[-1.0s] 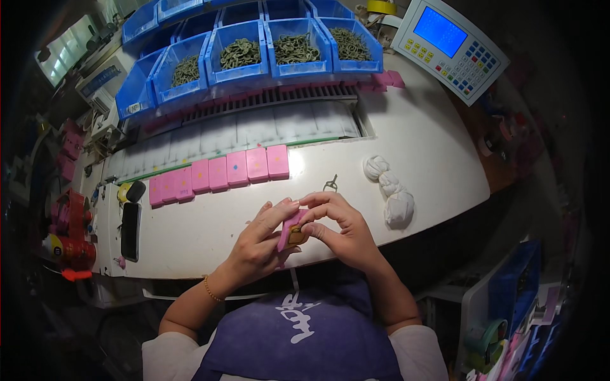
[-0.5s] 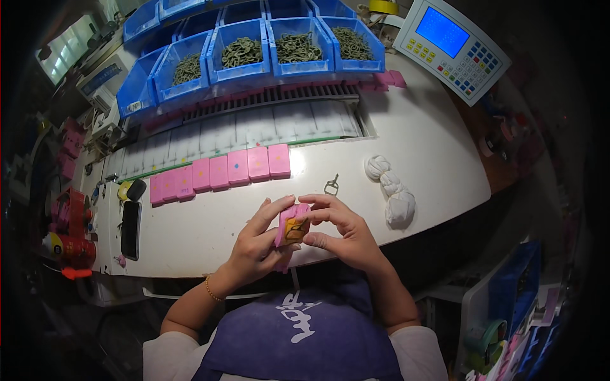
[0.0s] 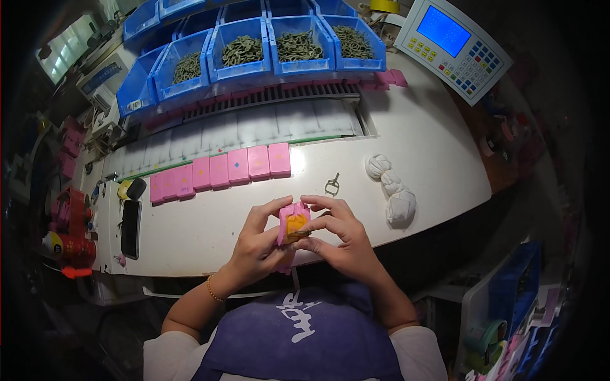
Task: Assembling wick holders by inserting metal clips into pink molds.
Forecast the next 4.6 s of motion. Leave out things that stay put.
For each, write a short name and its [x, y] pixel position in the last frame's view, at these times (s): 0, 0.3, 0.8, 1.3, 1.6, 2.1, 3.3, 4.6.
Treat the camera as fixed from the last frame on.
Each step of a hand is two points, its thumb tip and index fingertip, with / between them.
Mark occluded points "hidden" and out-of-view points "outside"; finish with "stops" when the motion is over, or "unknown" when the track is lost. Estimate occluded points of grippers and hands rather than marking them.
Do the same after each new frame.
pink mold with orange interior: [294, 227] [293, 227] [291, 228] [293, 231] [291, 241] [292, 243] [292, 246] [277, 249]
olive buckle-shaped clip: [298, 233] [297, 235] [297, 234] [298, 230] [295, 238] [297, 241] [303, 246] [334, 186]
left hand: [294, 245]/[298, 227] [297, 245]/[298, 227] [300, 247]/[296, 231] [299, 248]/[299, 232] [302, 256]/[302, 240] [300, 257]/[303, 238] [303, 256]/[303, 236] [289, 249]/[284, 237]
right hand: [301, 246]/[301, 230] [300, 241]/[299, 229] [302, 236]/[300, 227] [309, 229]/[300, 205] [305, 235]/[294, 210] [320, 239]/[318, 224] [308, 249]/[305, 232] [319, 220]/[322, 211]

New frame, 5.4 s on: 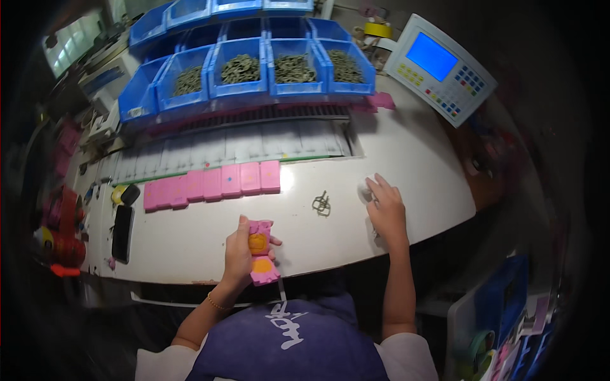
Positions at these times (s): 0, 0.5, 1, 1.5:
pink mold with orange interior: [261, 251] [263, 251] [266, 237] [285, 246]
knotted white cloth pouch: [373, 205] [284, 238] [369, 204] [393, 199]
left hand: [239, 216]/[268, 226] [244, 216]/[274, 230] [247, 210]/[277, 227] [280, 247]/[281, 241]
right hand: [370, 202]/[369, 181] [305, 268]/[277, 254] [365, 232]/[358, 206] [288, 253]/[288, 237]

